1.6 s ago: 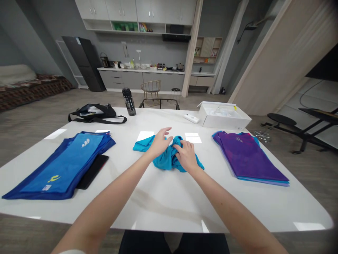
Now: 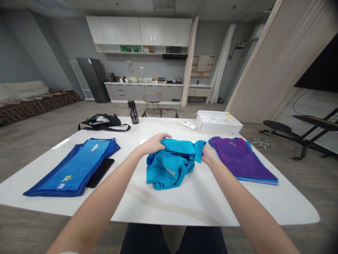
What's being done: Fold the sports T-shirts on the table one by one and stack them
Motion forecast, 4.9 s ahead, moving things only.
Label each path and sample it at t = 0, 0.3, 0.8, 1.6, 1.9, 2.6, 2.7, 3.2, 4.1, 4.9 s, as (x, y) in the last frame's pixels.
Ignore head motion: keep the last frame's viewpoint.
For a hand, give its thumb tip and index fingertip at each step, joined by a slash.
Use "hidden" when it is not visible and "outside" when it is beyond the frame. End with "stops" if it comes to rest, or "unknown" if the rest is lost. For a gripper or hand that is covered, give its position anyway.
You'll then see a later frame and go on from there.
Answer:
turquoise sports T-shirt with white print: (172, 162) (170, 165) (171, 165) (179, 161) (185, 153) (175, 151) (174, 151) (175, 156) hidden (166, 166)
left hand: (165, 148)/(172, 139) (168, 139)/(172, 139) (174, 143)/(178, 140) (181, 156)/(180, 154) (167, 133)/(168, 134) (161, 121)/(153, 126) (160, 131)/(155, 127) (140, 116)/(142, 119) outside/(33, 35) (147, 121)/(144, 125)
right hand: (194, 142)/(196, 145) (192, 143)/(194, 139) (180, 148)/(181, 143) (190, 127)/(193, 135) (204, 127)/(201, 132) (209, 135)/(206, 132) (211, 132)/(207, 129) (209, 121)/(206, 126) outside/(331, 33) (186, 122)/(189, 125)

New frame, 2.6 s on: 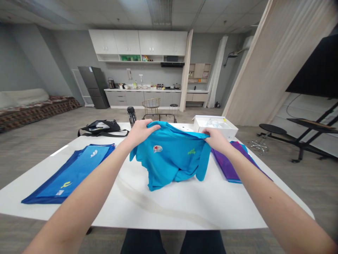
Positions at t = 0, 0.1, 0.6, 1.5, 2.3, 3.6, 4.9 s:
turquoise sports T-shirt with white print: (172, 154) (171, 154) (171, 154) (161, 158) (165, 173) stops
left hand: (159, 127)/(152, 131) (158, 136)/(153, 132) (139, 122)/(141, 125) (32, 24)/(56, 63) (146, 126)/(143, 130) (137, 138)/(134, 140) (153, 144)/(153, 141)
right hand: (204, 138)/(201, 136) (206, 136)/(203, 133) (203, 126)/(201, 130) (289, 62)/(280, 62) (183, 126)/(186, 130) (191, 141)/(195, 142) (175, 143)/(177, 140)

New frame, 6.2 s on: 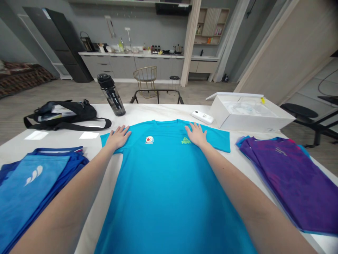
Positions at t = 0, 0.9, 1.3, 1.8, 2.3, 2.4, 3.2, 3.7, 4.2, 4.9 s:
turquoise sports T-shirt with white print: (169, 180) (171, 185) (173, 198) (174, 212) (180, 236) (180, 236) (180, 236) (180, 236) (180, 236) (172, 204)
left hand: (130, 132)/(128, 127) (139, 136)/(138, 128) (158, 164)/(155, 152) (153, 208)/(148, 185) outside/(150, 238) outside/(149, 249) outside outside outside outside
right hand: (187, 127)/(191, 124) (199, 133)/(202, 126) (184, 159)/(187, 147) unknown

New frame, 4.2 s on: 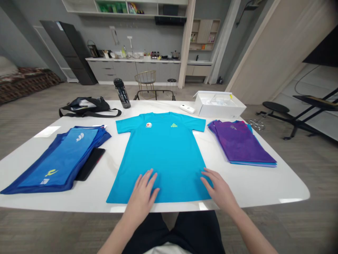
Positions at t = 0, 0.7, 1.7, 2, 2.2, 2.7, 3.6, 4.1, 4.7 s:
turquoise sports T-shirt with white print: (161, 152) (161, 153) (152, 155) (151, 156) (152, 157) (150, 155) (149, 154) (150, 154) (149, 156)
left hand: (157, 189)/(158, 174) (218, 178)/(211, 176) (178, 184)/(181, 180) (161, 185)/(164, 178) (158, 186)/(163, 179) (157, 172)/(160, 167) (165, 195)/(167, 182) (160, 189)/(159, 182) (159, 199)/(164, 199)
right hand: (202, 178)/(200, 172) (200, 122)/(204, 122) (177, 103)/(176, 103) (158, 111)/(158, 112) (159, 114)/(159, 113) (160, 139)/(162, 133) (176, 204)/(171, 190) (184, 199)/(178, 196) (184, 205)/(180, 206)

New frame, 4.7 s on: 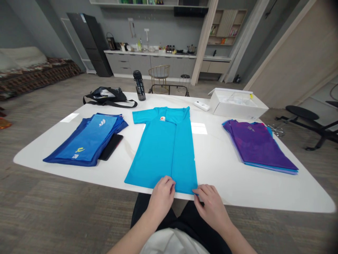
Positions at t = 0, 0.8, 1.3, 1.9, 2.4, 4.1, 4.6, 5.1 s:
turquoise sports T-shirt with white print: (165, 146) (163, 146) (163, 142) (165, 140) (167, 143) (175, 147) stops
left hand: (172, 185)/(177, 186) (137, 121)/(135, 117) (136, 119)/(137, 119) (152, 111)/(154, 107) (149, 133)/(149, 131) (170, 181)/(174, 174) stops
right hand: (197, 195)/(192, 195) (138, 116)/(137, 116) (131, 115)/(136, 114) unknown

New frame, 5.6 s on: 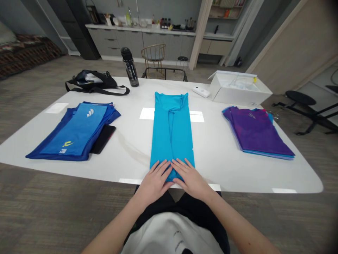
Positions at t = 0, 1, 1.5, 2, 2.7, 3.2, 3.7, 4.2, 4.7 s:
turquoise sports T-shirt with white print: (172, 134) (174, 137) (174, 123) (172, 117) stops
left hand: (172, 183)/(175, 168) (162, 179)/(173, 177) (167, 123)/(170, 121) (166, 94)/(168, 93) (171, 103)/(171, 100) (171, 109)/(170, 104) (168, 123)/(166, 116) (162, 131)/(158, 122) (160, 102)/(152, 98)
right hand: (175, 179)/(169, 163) (186, 182)/(174, 176) (182, 125)/(178, 130) (176, 98)/(176, 100) (173, 102)/(174, 99) (174, 108)/(176, 104) (178, 121)/(181, 115) (188, 132)/(192, 125) (185, 104)/(192, 103)

